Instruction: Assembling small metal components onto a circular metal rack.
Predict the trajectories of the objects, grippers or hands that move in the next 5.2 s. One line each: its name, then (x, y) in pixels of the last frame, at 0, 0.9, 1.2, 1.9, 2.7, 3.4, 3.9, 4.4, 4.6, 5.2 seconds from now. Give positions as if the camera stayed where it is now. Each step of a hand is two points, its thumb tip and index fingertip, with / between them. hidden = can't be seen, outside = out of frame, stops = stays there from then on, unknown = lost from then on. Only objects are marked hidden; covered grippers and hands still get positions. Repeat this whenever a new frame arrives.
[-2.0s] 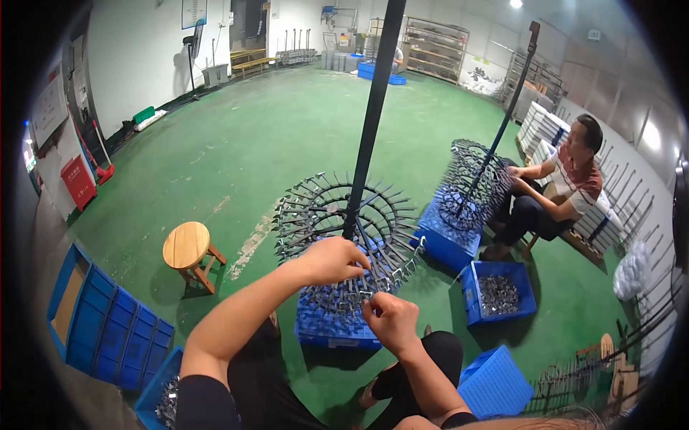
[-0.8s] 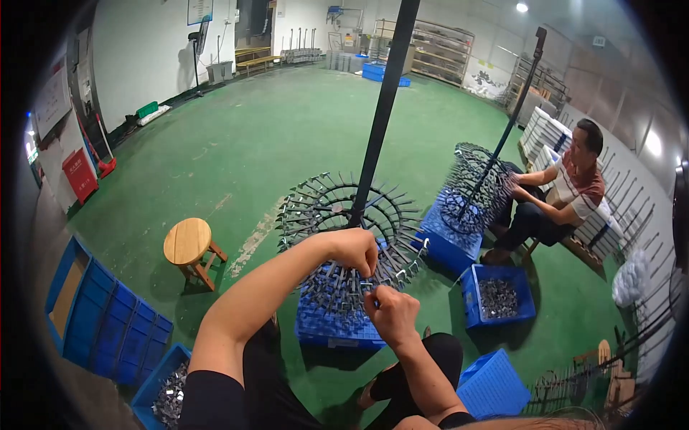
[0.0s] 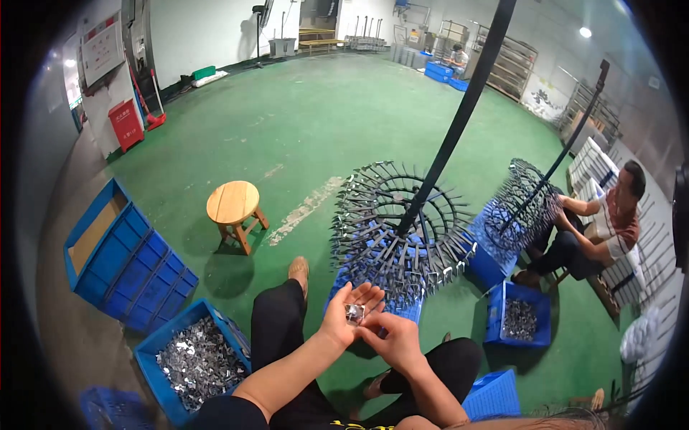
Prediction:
small silver metal clip: hidden (376, 306) (382, 306) (398, 282) (399, 278) stops
left hand: (350, 285)/(366, 286) (373, 312)/(375, 307) (376, 309)/(376, 307) (393, 259)/(389, 266) (396, 262)/(388, 262) stops
right hand: (365, 329)/(368, 328) (380, 317)/(384, 322) (391, 312)/(394, 310) (398, 290)/(403, 298) unknown

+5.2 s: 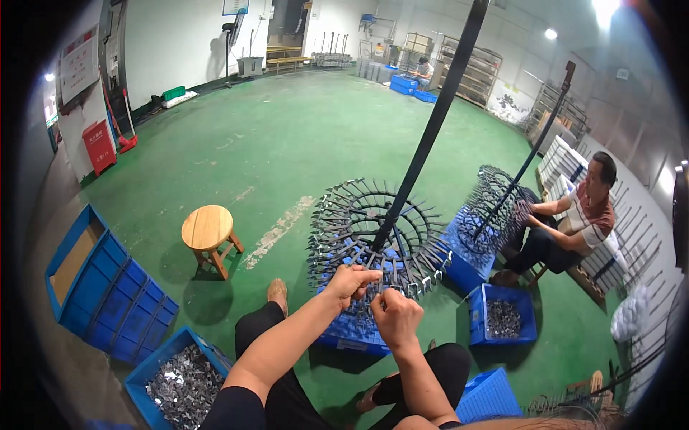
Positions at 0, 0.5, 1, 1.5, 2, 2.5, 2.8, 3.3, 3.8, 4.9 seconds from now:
left hand: (377, 273)/(368, 277) (377, 274)/(368, 277) (377, 274)/(369, 278) (377, 274)/(369, 277) (377, 275)/(370, 278) (377, 274)/(372, 278) (347, 261)/(352, 272) (373, 275)/(377, 283) (351, 323)/(367, 324) (356, 349)/(360, 349)

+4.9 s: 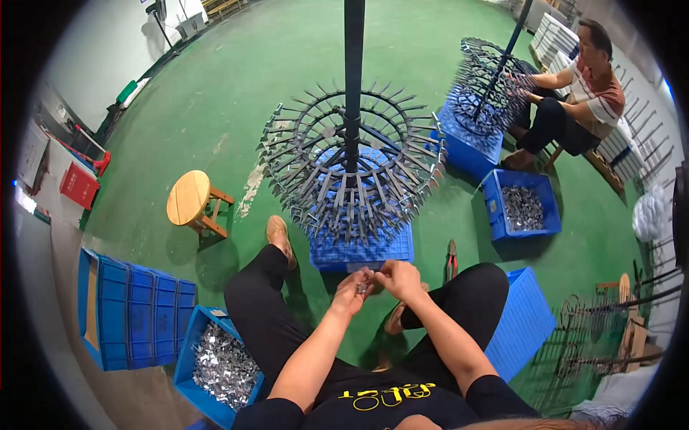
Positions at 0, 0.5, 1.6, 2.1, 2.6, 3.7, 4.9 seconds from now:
left hand: (361, 273)/(367, 270) (364, 261)/(367, 256) (369, 253)/(369, 251) (368, 254)/(369, 252) (369, 247)/(374, 247) (351, 263)/(363, 266) (366, 253)/(367, 254)
right hand: (376, 279)/(380, 277) (377, 270)/(380, 272) (386, 258)/(389, 259) (387, 256)/(390, 257) (386, 253)/(390, 255) (367, 277)/(367, 273) (376, 263)/(379, 264)

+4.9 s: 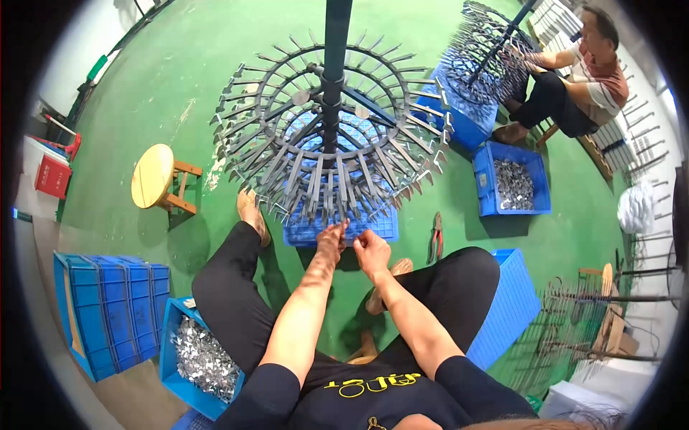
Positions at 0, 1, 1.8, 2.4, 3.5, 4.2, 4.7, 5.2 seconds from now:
left hand: (346, 227)/(347, 229) (337, 224)/(337, 225) (340, 223)/(342, 224) (339, 221)/(343, 224) (335, 238)/(338, 234) (345, 229)/(345, 228) (348, 215)/(345, 219) (346, 213)/(342, 219)
right hand: (357, 239)/(361, 240) (354, 235)/(359, 236) (356, 235)/(361, 237) (354, 235)/(360, 236) (345, 257)/(350, 261) (362, 238)/(365, 240) (365, 234)/(367, 234) (363, 230)/(365, 231)

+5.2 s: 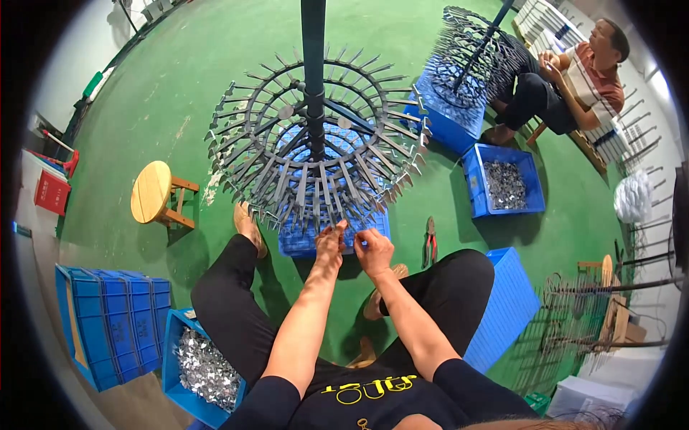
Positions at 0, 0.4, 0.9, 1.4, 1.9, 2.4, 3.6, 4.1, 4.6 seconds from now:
left hand: (342, 223)/(339, 228) (343, 223)/(343, 228) (319, 240)/(330, 239) (321, 244)/(331, 241) (332, 249)/(336, 243) (337, 241)/(335, 236) (342, 231)/(341, 226) (344, 233)/(344, 228) (347, 235)/(347, 230)
right hand: (359, 238)/(360, 238) (363, 236)/(364, 237) (349, 254)/(352, 251) (338, 263)/(342, 259) (346, 250)/(346, 255) (347, 252)/(353, 254) (345, 244)/(353, 251) stops

